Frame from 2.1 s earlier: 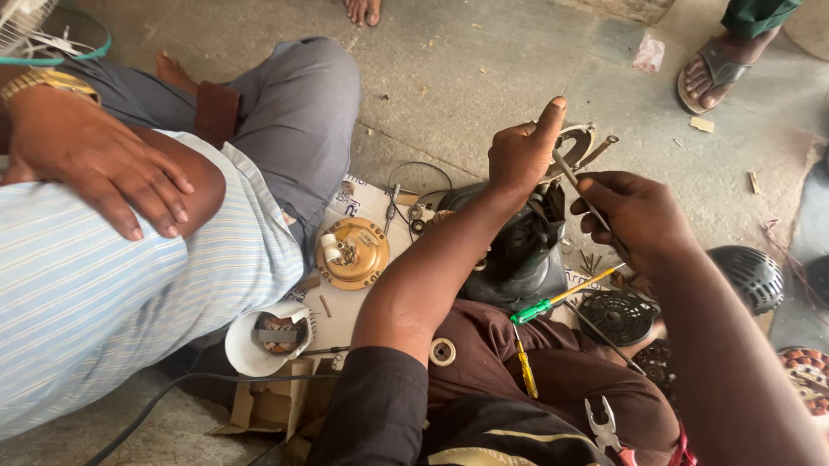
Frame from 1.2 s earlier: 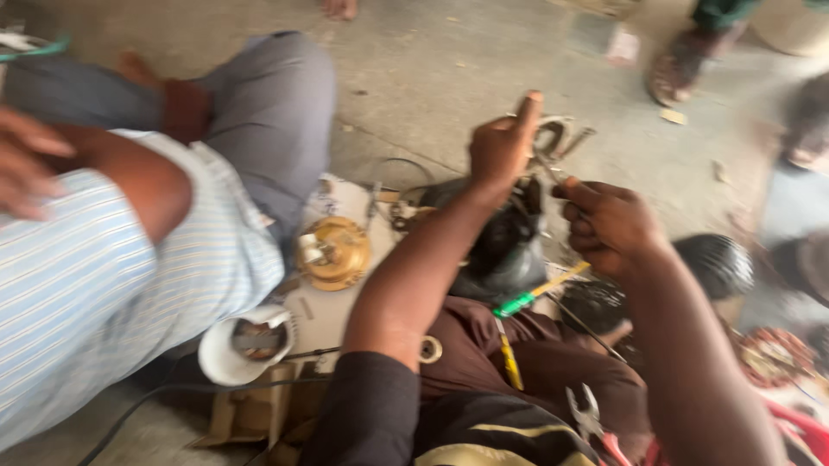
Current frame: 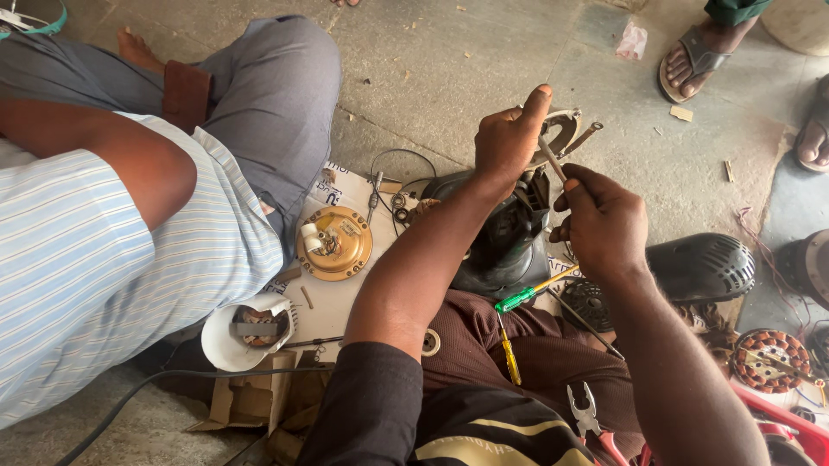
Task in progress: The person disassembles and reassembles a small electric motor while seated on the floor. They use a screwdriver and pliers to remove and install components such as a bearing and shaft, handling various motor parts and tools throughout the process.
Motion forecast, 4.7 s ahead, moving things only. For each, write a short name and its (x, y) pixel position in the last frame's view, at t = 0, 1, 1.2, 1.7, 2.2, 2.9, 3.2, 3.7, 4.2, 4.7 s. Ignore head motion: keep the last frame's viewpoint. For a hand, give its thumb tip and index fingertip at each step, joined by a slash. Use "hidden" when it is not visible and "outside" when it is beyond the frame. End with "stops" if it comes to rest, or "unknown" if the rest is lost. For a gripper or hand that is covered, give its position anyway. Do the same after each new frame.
long shiny steel shaft: (563, 179) (550, 153) (544, 156) (543, 143) (547, 152) stops
left hand: (548, 90)/(524, 146) (550, 90)/(526, 145) (547, 92)/(521, 147) (545, 89)/(530, 143) (547, 92)/(523, 147) (544, 91)/(529, 147) (539, 94)/(527, 148) (537, 93)/(508, 145) (531, 94)/(511, 143) (531, 96)/(508, 143)
right hand: (568, 184)/(562, 171) (568, 161)/(554, 156) (566, 166)/(554, 157) (556, 156)/(545, 145) (566, 189)/(565, 181) (582, 192)/(584, 205) (586, 192)/(577, 211) (584, 191)/(571, 218) (578, 192)/(567, 218) (579, 190)/(564, 217)

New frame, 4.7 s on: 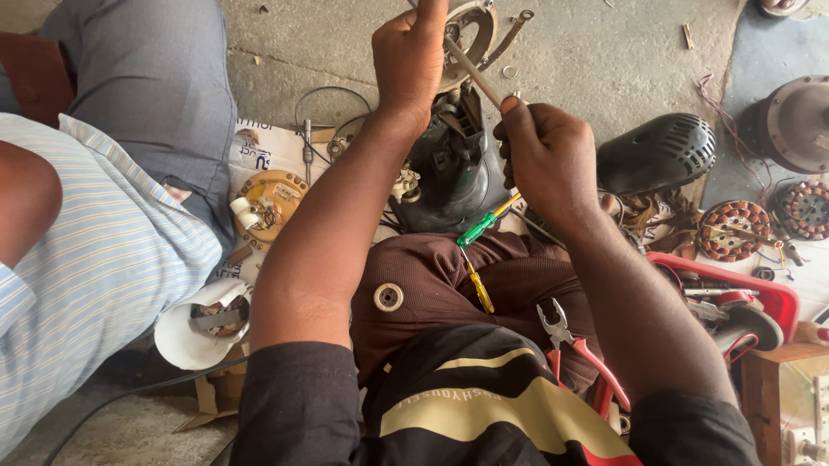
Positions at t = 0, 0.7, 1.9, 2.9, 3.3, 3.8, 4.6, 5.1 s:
left hand: outside/(427, 56) outside/(448, 53) outside/(454, 62) outside outside/(413, 1) outside/(441, 33) (449, 2)/(445, 34) outside/(405, 12)
right hand: (510, 101)/(500, 136) (508, 92)/(510, 105) (504, 87)/(513, 96) (506, 86)/(490, 131) (496, 105)/(499, 102) (503, 93)/(502, 115) (505, 96)/(498, 129) (507, 106)/(511, 120)

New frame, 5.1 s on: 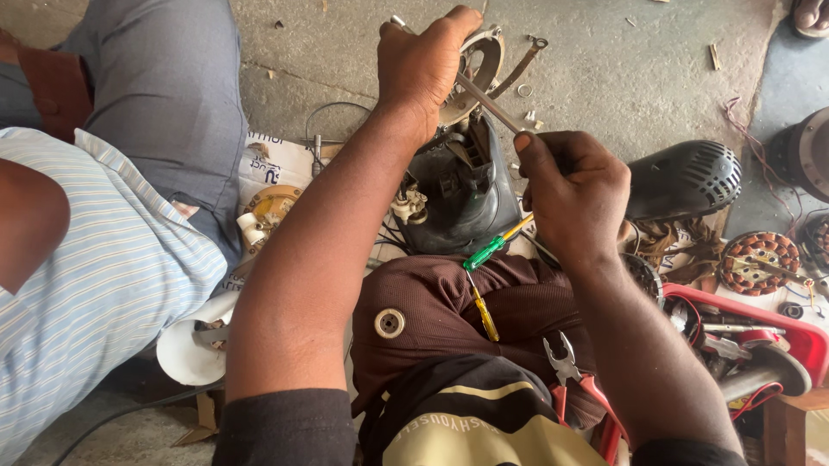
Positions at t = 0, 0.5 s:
left hand: (472, 21)/(423, 30) (475, 25)/(402, 13)

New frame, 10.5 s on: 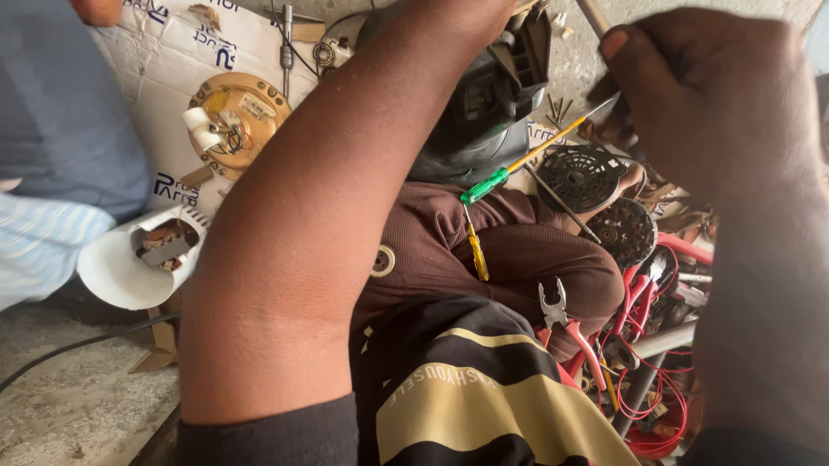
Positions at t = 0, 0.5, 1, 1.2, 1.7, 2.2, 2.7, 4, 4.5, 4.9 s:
long shiny steel shaft: (601, 26) (634, 164) (652, 236) (611, 279) (609, 268) (588, 258) (632, 271) (648, 295) (634, 288) (616, 285)
small cylindrical motor rotor: (381, 260) (381, 260) (381, 260) (381, 260) (381, 260) (381, 260) (383, 266) (400, 231) (412, 225) (458, 238)
right hand: (619, 43)/(618, 74) (579, 24)/(584, 61) (668, 258)/(643, 255) (614, 267)/(599, 273) (612, 269)/(597, 258) (603, 256)/(593, 250) (659, 263)/(659, 258) (650, 288)/(652, 287) (617, 280)/(623, 280) (584, 269)/(592, 265)

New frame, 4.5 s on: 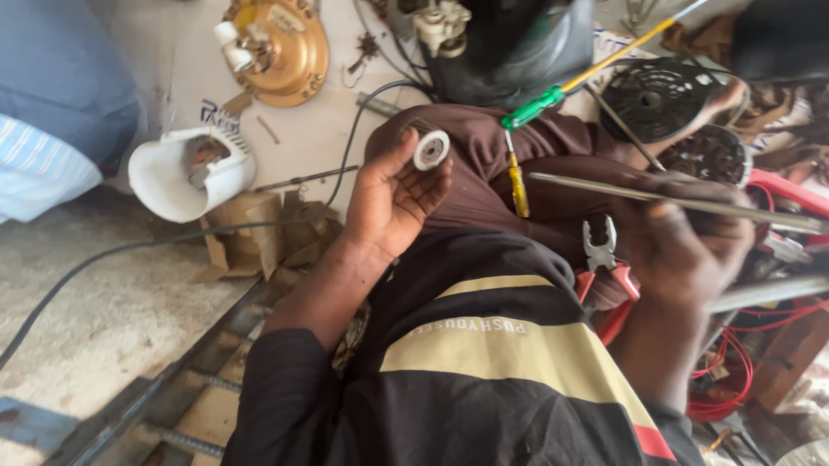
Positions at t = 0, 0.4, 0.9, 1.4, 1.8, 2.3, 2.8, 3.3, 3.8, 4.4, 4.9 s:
long shiny steel shaft: (680, 202) (650, 191) (638, 176) (621, 199) (743, 251) (680, 258) (645, 262) (632, 284) stops
small cylindrical motor rotor: (429, 149) (478, 162) (490, 176) (490, 212) (423, 206) (440, 209) stops
worn dark metal shaft: (306, 177) (306, 177) (306, 177) (306, 177) (306, 177) (294, 186) (307, 190) (343, 128) (504, 162) (513, 188) (515, 200)
red-handled pliers: (604, 271) (604, 271) (604, 271) (604, 271) (604, 271) (604, 271) (604, 271) (604, 271) (604, 271) (594, 303) (605, 359)
left hand: (406, 136)/(434, 147) (464, 163)/(484, 162) (491, 190)/(502, 169) (500, 240)/(497, 196) (436, 220)/(426, 180) (322, 163)/(317, 164) (331, 176)/(335, 180) (368, 191)/(376, 178) (482, 252)/(498, 247) (498, 256)/(522, 244) (496, 253)/(514, 245)
right hand: (663, 208)/(671, 208) (622, 191)/(633, 186) (623, 186)/(659, 141) (642, 206)/(656, 175) (790, 242)/(800, 238) (683, 246)/(680, 233) (627, 253)/(639, 260) (670, 261)/(674, 257) (636, 260)/(638, 241) (631, 340)/(640, 320) (645, 410)/(642, 388)

